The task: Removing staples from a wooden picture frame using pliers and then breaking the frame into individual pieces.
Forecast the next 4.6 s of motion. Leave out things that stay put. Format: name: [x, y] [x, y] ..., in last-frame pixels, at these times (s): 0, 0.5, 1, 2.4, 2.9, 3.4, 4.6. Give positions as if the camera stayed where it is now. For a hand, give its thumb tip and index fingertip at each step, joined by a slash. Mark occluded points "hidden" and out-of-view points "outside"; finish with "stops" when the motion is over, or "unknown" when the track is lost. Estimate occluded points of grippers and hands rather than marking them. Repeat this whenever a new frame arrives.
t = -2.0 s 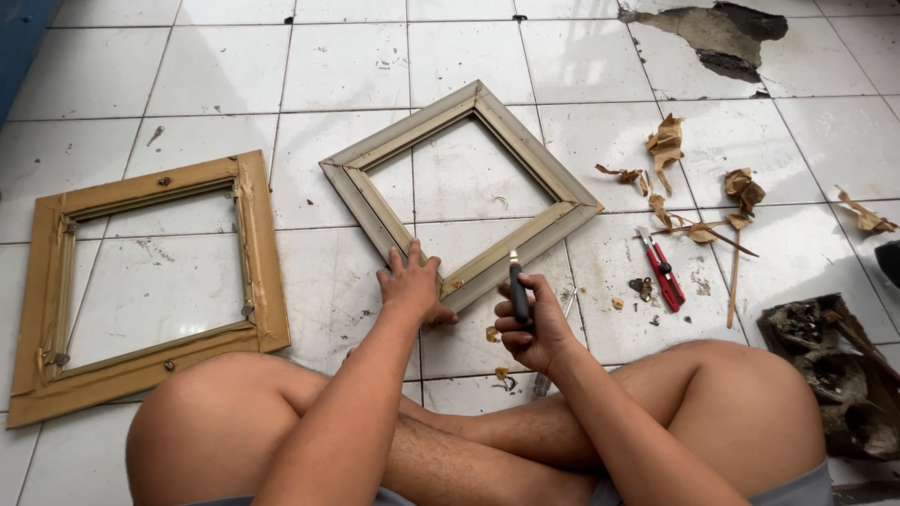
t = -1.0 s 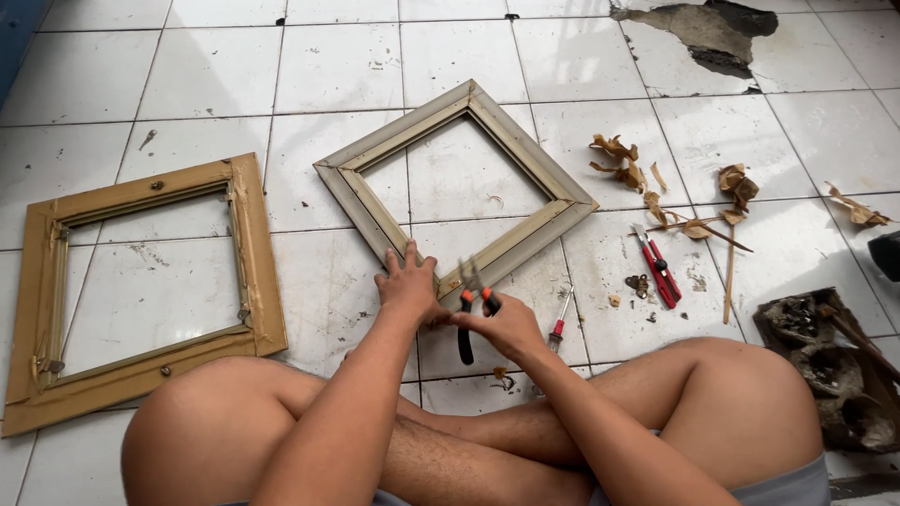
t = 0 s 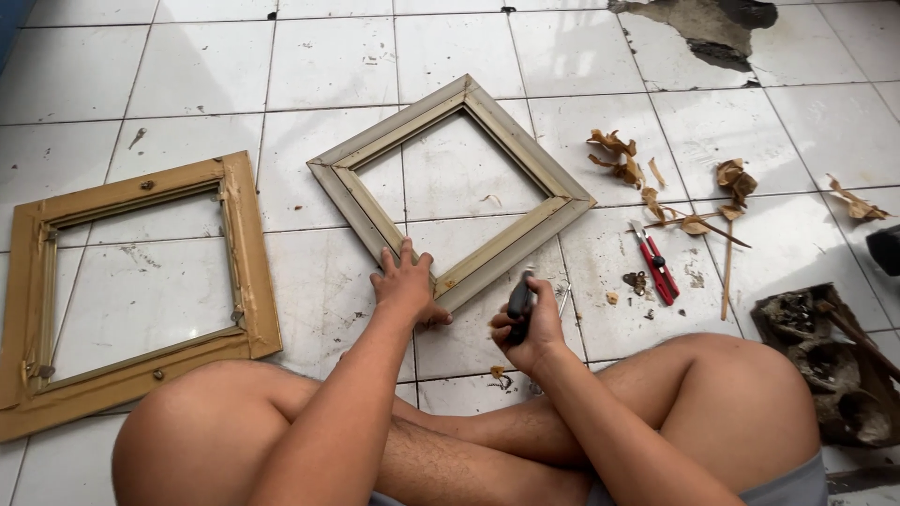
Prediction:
pliers with black and orange handles: [523, 298] [552, 289] [540, 297] [496, 301] [494, 294] [525, 293] [536, 292]
grey wooden picture frame: [451, 194] [451, 198] [404, 203] [408, 214] stops
black frame with gold trim: [450, 191] [449, 195] [405, 201] [408, 211] stops
left hand: [446, 318]/[428, 266] [424, 328]/[432, 269] [429, 304]/[409, 263] [454, 305]/[431, 274] [455, 304]/[434, 270] [453, 303]/[433, 270] [410, 305]/[395, 261]
right hand: [528, 280]/[524, 303] [541, 281]/[552, 304] [525, 287]/[543, 309] [475, 348]/[515, 293] [488, 335]/[510, 286] [518, 287]/[526, 295] [516, 275]/[529, 294]

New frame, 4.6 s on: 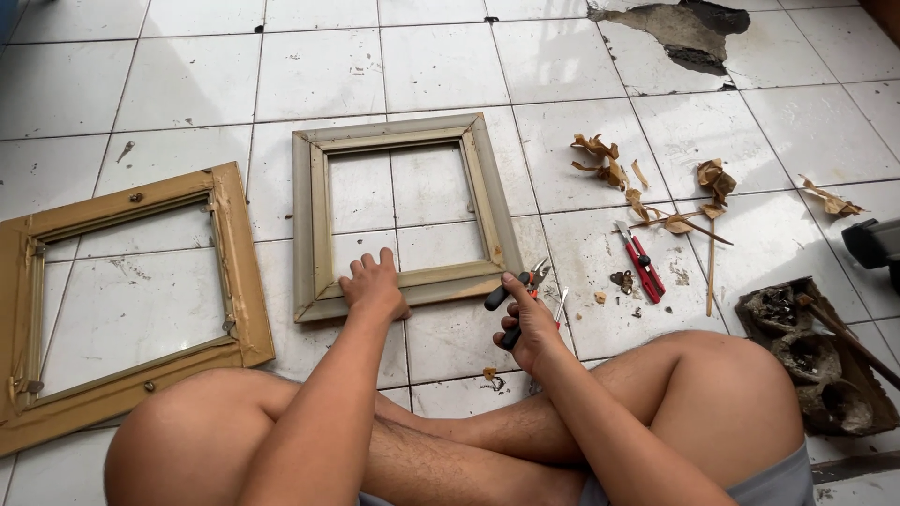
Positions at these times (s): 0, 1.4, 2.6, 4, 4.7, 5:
pliers with black and orange handles: [523, 291] [458, 306] [533, 293] [466, 351] stops
grey wooden picture frame: [402, 214] [443, 200] [444, 201] [439, 190] stops
black frame with gold trim: [401, 211] [441, 199] [442, 198] [426, 188] [437, 181] [436, 183]
left hand: [401, 306]/[386, 263] [443, 315]/[430, 282] [449, 315]/[437, 276] [385, 303]/[397, 274] [437, 286]/[438, 252] [442, 294]/[424, 255]
right hand: [503, 274]/[516, 294] [456, 320]/[472, 297] [520, 285]/[530, 296] [484, 332]/[486, 322] [484, 328]/[478, 321] [485, 322]/[478, 318]

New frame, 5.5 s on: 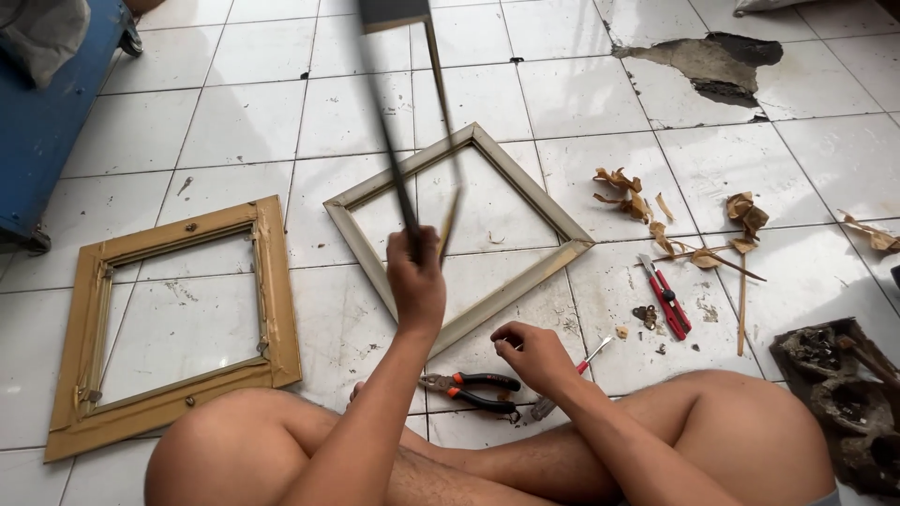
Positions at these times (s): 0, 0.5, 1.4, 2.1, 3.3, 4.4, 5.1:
black frame with gold trim: [408, 119] [448, 231] [484, 243] [515, 233] [497, 255] [518, 235] [461, 261]
left hand: [432, 228]/[436, 241] [444, 282]/[471, 296] [428, 296]/[463, 308] [429, 284]/[467, 261] [436, 286]/[462, 306] [429, 263]/[438, 261] [423, 278]/[450, 302]
right hand: [501, 347]/[497, 341] [513, 297]/[503, 293] [556, 274]/[541, 294] [562, 272]/[551, 267] [571, 272]/[554, 293] [568, 279]/[560, 278] [544, 279]/[522, 281]

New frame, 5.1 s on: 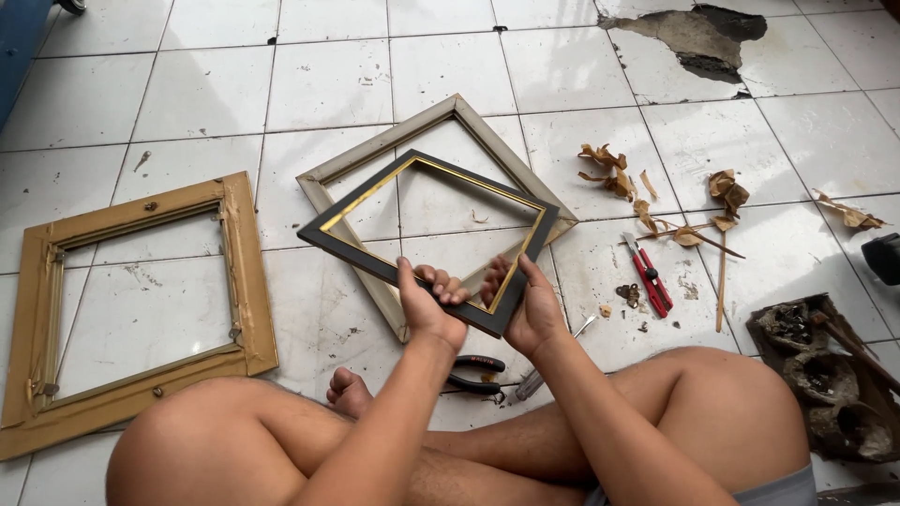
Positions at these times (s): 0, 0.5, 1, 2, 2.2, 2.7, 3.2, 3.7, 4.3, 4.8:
pliers with black and orange handles: [471, 374] [471, 374] [471, 374] [471, 374] [471, 374] [471, 374] [471, 374] [471, 374] [438, 380] [484, 348]
black frame with gold trim: [436, 236] [456, 227] [365, 237] stops
black and gold frame strip: hidden hidden [539, 149] [459, 261] [428, 253] [408, 257] [412, 270] [389, 267] [373, 232] [361, 238]
black and gold frame strip: hidden hidden [562, 256] [552, 208] [536, 207] [537, 235] [529, 262] [520, 240] [490, 254] [490, 254]
left hand: [395, 256]/[425, 280] [418, 259]/[437, 294] [393, 257]/[409, 266] [373, 253]/[406, 245] [347, 237]/[379, 226] [410, 252]/[438, 262] [400, 263]/[434, 276] [395, 262]/[410, 268] [389, 236]/[386, 233] [390, 252]/[379, 244]
right hand: [524, 255]/[501, 257] [553, 260]/[540, 262] [563, 255]/[537, 255] [571, 247]/[546, 242] [537, 260]/[520, 252] [526, 245]/[512, 247] [530, 254]/[519, 269] [515, 264]/[518, 263] [474, 385]/[467, 367] [504, 360]/[504, 353]

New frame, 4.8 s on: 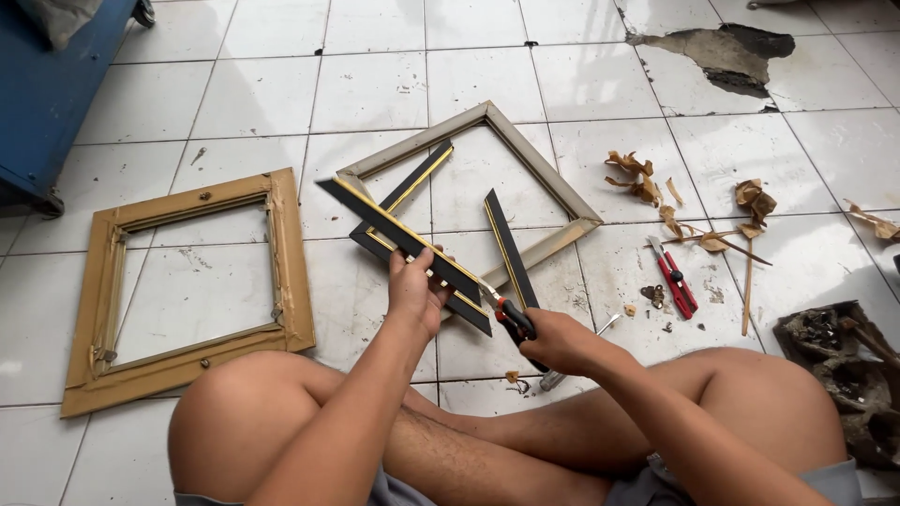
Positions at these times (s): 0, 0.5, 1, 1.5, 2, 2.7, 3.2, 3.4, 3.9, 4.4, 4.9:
pliers with black and orange handles: [509, 313] [515, 302] [507, 296] [508, 298] [509, 296] [527, 297] [535, 296] [531, 300] stops
black and gold frame strip: [399, 236] [398, 243] [391, 240] [394, 242] [409, 245] [470, 256] [430, 289] [433, 292] [448, 306] stops
left hand: [425, 249]/[415, 242] [426, 251]/[410, 249] [421, 245]/[403, 246] [422, 247]/[405, 246] [422, 249]/[422, 245] [460, 274]/[459, 264] [475, 264]/[443, 281] [479, 269]/[445, 283] [484, 276]/[466, 294] [487, 274]/[470, 301] [489, 275]/[474, 306]
right hand: [527, 352]/[527, 347] [511, 318]/[509, 333] [501, 314]/[502, 340] [504, 312]/[503, 337] [525, 295]/[528, 317] [515, 329]/[526, 323] [541, 291]/[532, 315] [536, 296]/[529, 320] [532, 302]/[524, 325] [534, 299]/[527, 320] [538, 298]/[524, 310]

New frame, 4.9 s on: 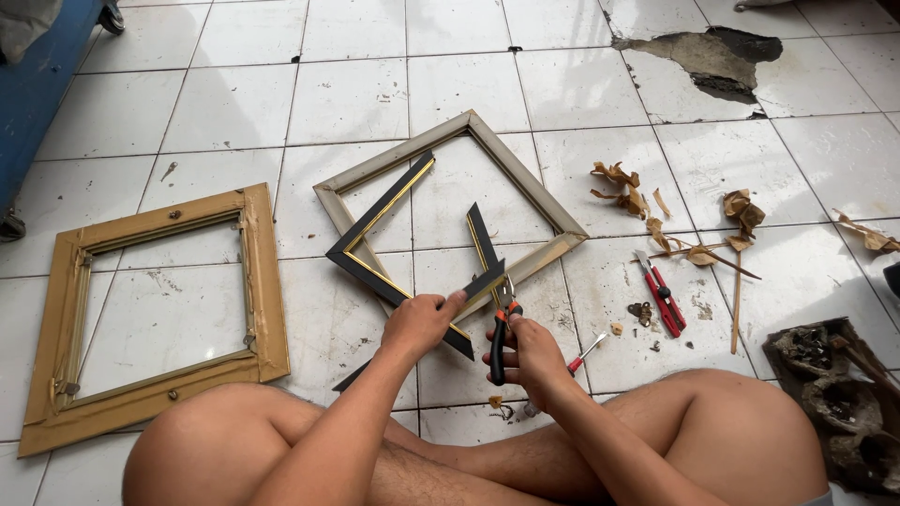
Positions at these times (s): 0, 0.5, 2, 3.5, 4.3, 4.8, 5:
pliers with black and orange handles: [505, 320] [498, 326] [488, 386] [510, 320] [533, 303] [523, 302] [518, 308]
black and gold frame strip: [422, 326] [430, 309] [427, 301] [416, 320] [420, 322] [425, 326] [428, 326]
left hand: [462, 294]/[449, 326] [441, 285]/[442, 322] [454, 306]/[451, 288] [465, 298]/[449, 292] [468, 300]/[456, 285] [465, 306]/[463, 281] [469, 310]/[467, 282]
right hand: [515, 317]/[501, 328] [509, 318]/[506, 339] [547, 298]/[532, 302] [510, 348]/[516, 349] [523, 327]/[520, 320] [517, 326]/[514, 315] [512, 332]/[509, 321]

